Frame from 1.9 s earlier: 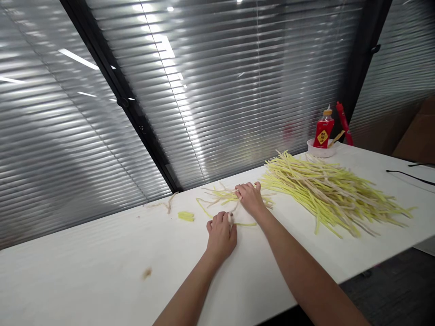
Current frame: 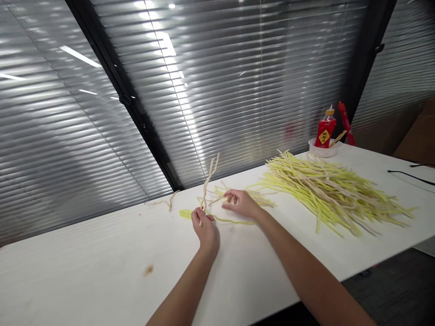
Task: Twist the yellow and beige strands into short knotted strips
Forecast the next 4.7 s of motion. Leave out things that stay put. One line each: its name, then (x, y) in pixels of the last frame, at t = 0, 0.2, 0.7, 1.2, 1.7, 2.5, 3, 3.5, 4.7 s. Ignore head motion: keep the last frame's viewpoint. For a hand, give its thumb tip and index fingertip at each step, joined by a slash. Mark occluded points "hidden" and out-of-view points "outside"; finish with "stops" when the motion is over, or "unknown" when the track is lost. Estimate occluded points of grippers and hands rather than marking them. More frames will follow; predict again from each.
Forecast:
beige pipe cleaner strands: (207, 186) (207, 184) (213, 184) (231, 192) (237, 186) (238, 185) (232, 197) (238, 187) (234, 195)
left hand: (200, 209)/(205, 210) (200, 209)/(204, 210) (202, 208)/(206, 210) (218, 207)/(220, 210) (226, 211)/(225, 206) (221, 209)/(219, 206) (213, 207)/(210, 208) (220, 208)/(217, 209) (224, 209)/(219, 207)
right hand: (225, 205)/(226, 196) (222, 221)/(224, 218) (243, 192)/(244, 194) (230, 190)/(231, 192) (235, 185)/(233, 186) (235, 186)/(234, 184) (240, 190)/(239, 191) (245, 181)/(249, 174) (240, 180)/(237, 180)

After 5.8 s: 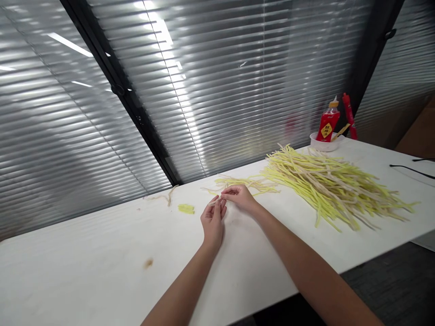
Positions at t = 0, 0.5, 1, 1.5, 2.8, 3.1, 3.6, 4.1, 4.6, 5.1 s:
beige pipe cleaner strands: (220, 197) (219, 199) (217, 200) (219, 199) (224, 197) (224, 197) (223, 192) (227, 191) stops
left hand: (219, 201)/(219, 197) (212, 200)/(214, 199) (209, 200)/(211, 200) (210, 199)/(212, 201) (226, 204)/(226, 206) (225, 203)/(226, 205) (224, 204)/(225, 202) (225, 204)/(228, 204) stops
right hand: (222, 196)/(221, 194) (222, 201)/(219, 197) (223, 198)/(218, 196) (224, 198)/(218, 197) (229, 194)/(221, 192) (227, 193)/(220, 188) (221, 195)/(222, 199) (224, 193)/(224, 195) (227, 188)/(222, 190) (229, 182)/(222, 188)

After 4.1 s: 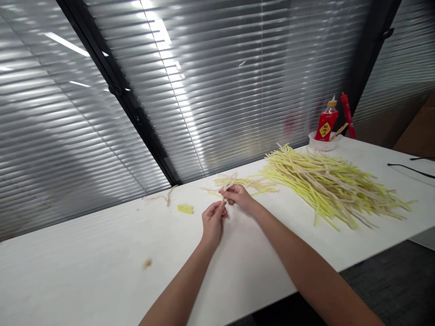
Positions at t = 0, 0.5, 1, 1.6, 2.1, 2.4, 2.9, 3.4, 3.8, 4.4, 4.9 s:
beige pipe cleaner strands: (226, 191) (228, 190) (228, 191) (229, 191) (230, 191) (231, 192) (233, 193) (235, 195) (235, 195) (229, 190) (216, 188)
left hand: (224, 204)/(227, 204) (225, 205)/(228, 206) (226, 205)/(228, 206) (227, 205)/(229, 207) (228, 205)/(230, 208) (229, 206)/(231, 208) (230, 206)/(231, 209) (231, 207)/(232, 210) (232, 208)/(233, 211) (226, 205)/(228, 208) (217, 202)/(218, 201)
right hand: (222, 193)/(223, 195) (225, 188)/(221, 190) (228, 182)/(221, 188) (232, 179)/(222, 184) (233, 178)/(224, 181) (236, 176)/(226, 178) (240, 175)/(230, 177) (241, 174)/(231, 178) (243, 173)/(232, 178) (241, 173)/(233, 176) (230, 182)/(231, 185)

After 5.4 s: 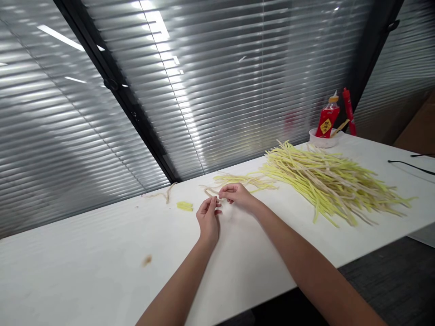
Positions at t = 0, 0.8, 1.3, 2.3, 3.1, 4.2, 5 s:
beige pipe cleaner strands: (211, 192) (214, 195) (216, 195) (224, 199) (224, 198) (221, 195) (218, 195)
right hand: (220, 194)/(220, 195) (220, 198)/(218, 198) (220, 199)/(222, 195) (219, 194)/(225, 202) (221, 189)/(225, 197) (217, 196)/(222, 204) (228, 186)/(229, 190)

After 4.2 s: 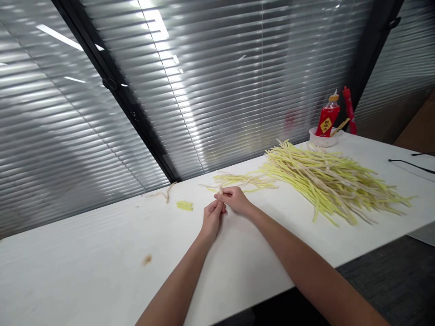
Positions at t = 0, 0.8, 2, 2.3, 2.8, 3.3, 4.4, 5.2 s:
beige pipe cleaner strands: (221, 195) (218, 194) (241, 232) stops
beige pipe cleaner strand: hidden hidden (231, 180) (216, 190) (216, 195) (213, 199) (202, 200) (211, 197)
left hand: (223, 200)/(223, 211) (221, 198)/(224, 200) (215, 197)/(216, 193) (213, 197)/(217, 193) (213, 197)/(213, 191) (209, 195)/(208, 189) (207, 196)/(206, 197) (206, 196)/(205, 195)
right hand: (216, 196)/(221, 203) (228, 186)/(229, 189) (228, 187)/(226, 179) (221, 195)/(220, 192) (219, 205)/(218, 207) (217, 207)/(215, 210) (216, 202)/(217, 204) (225, 192)/(228, 197)

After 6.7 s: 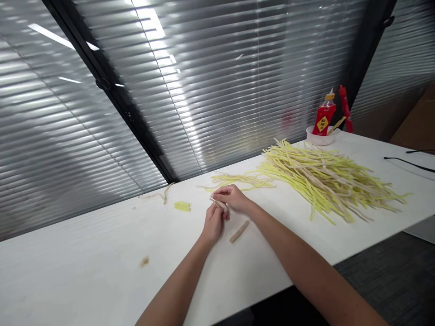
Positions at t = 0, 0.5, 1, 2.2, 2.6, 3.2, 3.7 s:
left hand: (224, 207)/(224, 215) (216, 204)/(223, 217) (215, 200)/(222, 212) (220, 199)/(223, 208) (220, 200)/(224, 209) (223, 201)/(222, 212) (218, 200)/(221, 209)
right hand: (214, 197)/(213, 199) (214, 203)/(213, 207) (216, 197)/(219, 203) (215, 194)/(216, 198) (215, 196)/(213, 200) (215, 195)/(214, 202) (217, 189)/(214, 198)

